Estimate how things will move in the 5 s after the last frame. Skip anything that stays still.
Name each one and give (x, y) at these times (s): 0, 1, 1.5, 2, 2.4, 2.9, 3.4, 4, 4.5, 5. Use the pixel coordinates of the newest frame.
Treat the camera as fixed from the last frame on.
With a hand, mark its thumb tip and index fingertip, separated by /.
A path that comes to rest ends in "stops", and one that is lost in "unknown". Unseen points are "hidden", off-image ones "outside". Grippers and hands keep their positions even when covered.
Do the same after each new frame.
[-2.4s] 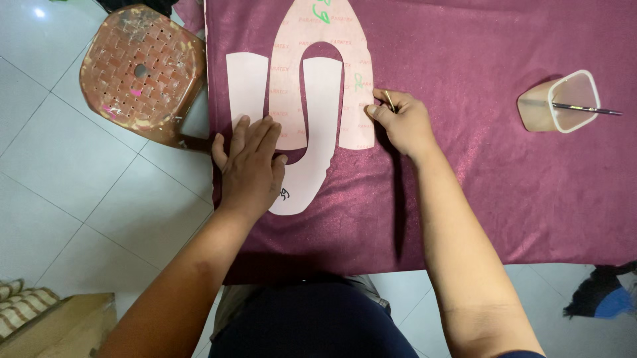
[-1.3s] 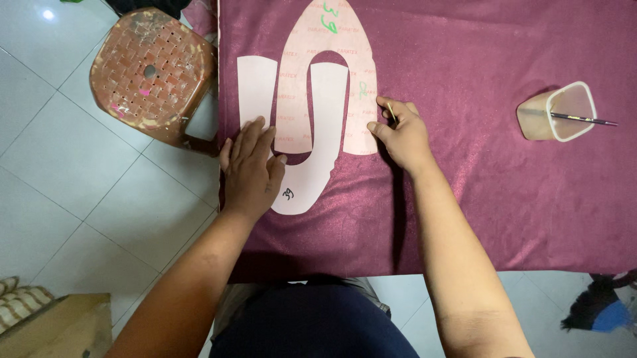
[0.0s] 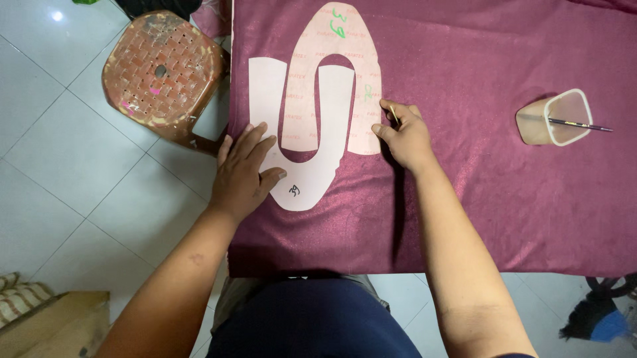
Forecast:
pink U-shaped shoe template with green 39: (336, 42) (332, 54) (332, 54) (332, 54) (332, 54) (332, 54) (332, 54) (332, 54) (296, 171) (296, 170)
white U-shaped shoe template with black 39: (297, 179) (314, 232) (295, 179) stops
thin gold marking pen: (393, 114) (395, 278) (351, 205) (326, 218) (313, 223) (318, 215) (314, 213) (306, 220) (321, 207) (321, 202)
left hand: (282, 174)/(271, 140) (297, 250)/(294, 205) (286, 218)/(279, 183) (282, 229)/(276, 204) (278, 229)/(270, 205) (282, 225)/(278, 203) (281, 225)/(276, 204) (275, 230)/(270, 209) (274, 229)/(277, 207) (275, 227)/(278, 205)
right hand: (374, 129)/(384, 102) (389, 278)/(394, 261) (346, 208)/(352, 194) (325, 220)/(328, 209) (308, 226)/(312, 214) (316, 217)/(316, 207) (313, 216)/(310, 207) (305, 222)/(303, 213) (315, 208)/(322, 200) (316, 204)/(319, 195)

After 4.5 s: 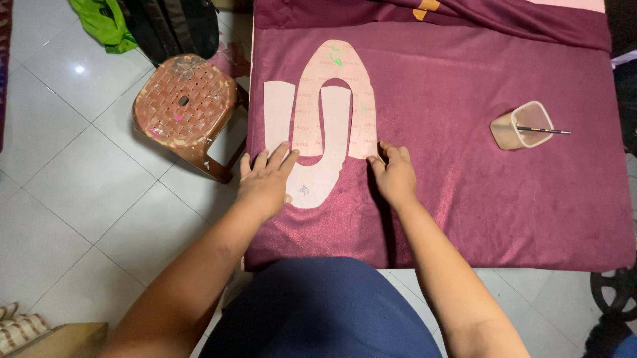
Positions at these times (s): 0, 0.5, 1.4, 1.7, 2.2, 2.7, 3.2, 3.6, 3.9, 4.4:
pink U-shaped shoe template with green 39: (335, 68) (333, 72) (324, 81) (289, 117) stops
thin gold marking pen: (381, 156) (377, 153) (361, 165) (332, 186) (319, 200) (276, 163) (230, 183) (219, 166) (216, 176) (206, 139)
left hand: (288, 200)/(294, 151) (289, 201)/(295, 155) (275, 211)/(283, 167) (269, 214)/(264, 174) (267, 217)/(262, 184) (258, 211)/(250, 183) (258, 217)/(257, 215) (245, 208)/(242, 198) (237, 203)/(238, 199) (226, 181)/(227, 177)
right hand: (371, 158)/(383, 142) (368, 158)/(373, 142) (354, 170)/(359, 154) (326, 187)/(330, 176) (309, 202)/(317, 186) (272, 169)/(276, 170) (230, 185)/(232, 184) (218, 169)/(222, 167) (216, 177)/(218, 174) (201, 138)/(204, 135)

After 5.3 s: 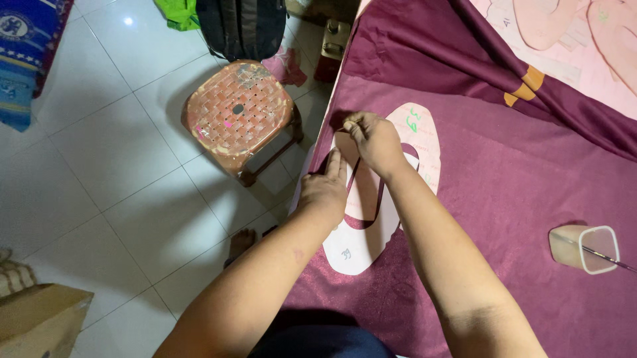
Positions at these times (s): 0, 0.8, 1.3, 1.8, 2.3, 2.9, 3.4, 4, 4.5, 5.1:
thin gold marking pen: (348, 124) (372, 153) (384, 159) (360, 197) (361, 219) (367, 252) (364, 228) (377, 268) (396, 257) (409, 226)
left hand: (328, 216)/(337, 159) (332, 238)/(344, 165) (338, 248)/(350, 171) (337, 247)/(347, 169) (341, 252)/(352, 178) (345, 243)/(348, 231) (341, 263)/(343, 227) (355, 271)/(356, 229) (348, 264)/(354, 227) (355, 241)/(357, 223)
right hand: (344, 124)/(348, 120) (377, 152)/(380, 150) (384, 160)/(387, 158) (360, 201)/(363, 196) (365, 223)/(365, 218) (370, 258)/(370, 252) (366, 230)/(365, 226) (386, 273)/(384, 268) (400, 261)/(403, 259) (413, 227)/(414, 225)

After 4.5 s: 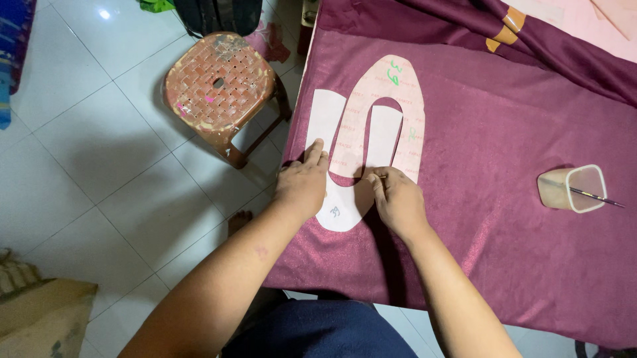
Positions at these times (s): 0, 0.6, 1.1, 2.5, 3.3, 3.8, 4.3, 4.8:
thin gold marking pen: (366, 176) (378, 144) (394, 107) (400, 71) (401, 76) (423, 84) (416, 101) (404, 148)
left hand: (318, 190)/(321, 152) (324, 166)/(325, 149) (340, 170)/(376, 132) (349, 140)/(392, 106) (346, 140)/(390, 109) (338, 123)/(389, 110) (353, 143)/(386, 108) (347, 158)/(380, 127)
right hand: (370, 178)/(374, 179) (381, 143)/(384, 144) (398, 104)/(399, 107) (408, 68)/(408, 69) (409, 75)/(408, 76) (424, 80)/(428, 82) (419, 97)/(420, 98) (408, 143)/(408, 142)

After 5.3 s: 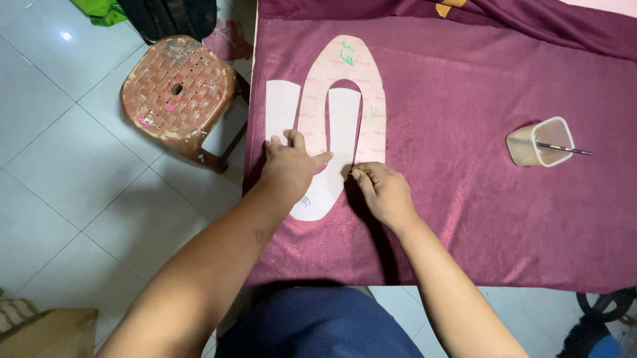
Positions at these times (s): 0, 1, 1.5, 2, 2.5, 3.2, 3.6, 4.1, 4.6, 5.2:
thin gold marking pen: (353, 172) (367, 191) (372, 193) (362, 221) (361, 234) (347, 243) (336, 245) (300, 234) (297, 237) (372, 189)
left hand: (298, 173)/(329, 154) (297, 192)/(340, 157) (305, 199)/(345, 159) (321, 216)/(348, 161) (326, 220)/(344, 150) (319, 219)/(308, 154) (302, 214)/(300, 167) (277, 194)/(287, 167) (270, 197)/(282, 173) (279, 177)/(292, 165)
right hand: (355, 173)/(357, 170) (365, 192)/(368, 188) (373, 196)/(374, 192) (360, 224)/(363, 217) (362, 236)/(363, 230) (344, 246)/(344, 239) (334, 250)/(336, 242) (301, 237)/(300, 227) (298, 241)/(300, 231) (376, 184)/(369, 189)

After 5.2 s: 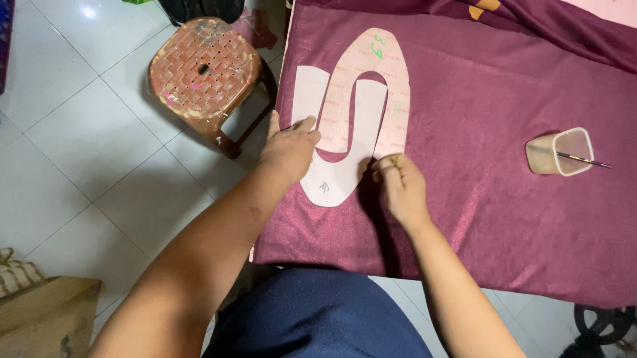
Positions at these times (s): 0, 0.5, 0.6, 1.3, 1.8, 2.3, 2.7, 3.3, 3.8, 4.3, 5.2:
pink U-shaped shoe template with green 39: (373, 60) (380, 62) (380, 63) (377, 65) (380, 66) (410, 44) (494, 40) (552, 75) stops
white U-shaped shoe template with black 39: (328, 177) (328, 177) (328, 177) (328, 177) (328, 177) (328, 177) (334, 179) (348, 81) (399, 62) (376, 74) (380, 77)
thin gold marking pen: (381, 167) (419, 150) (419, 150) (415, 150) (422, 146) (450, 137) (499, 128) (455, 143) (445, 134) (430, 137) (437, 139)
left hand: (301, 150)/(312, 141) (323, 155)/(334, 126) (322, 155)/(335, 127) (319, 160)/(327, 129) (321, 161)/(330, 129) (326, 162)/(321, 131) (325, 157)/(305, 127) (324, 103)/(331, 97) (334, 144)/(327, 116) (339, 164)/(337, 139) (329, 159)/(337, 144)
right hand: (385, 163)/(378, 168) (408, 156)/(418, 135) (408, 157)/(417, 134) (405, 159)/(411, 135) (403, 150)/(410, 141) (444, 133)/(445, 125) (482, 122)/(488, 117) (466, 125)/(436, 134) (431, 131)/(434, 120) (414, 141)/(419, 129) (421, 146)/(428, 132)

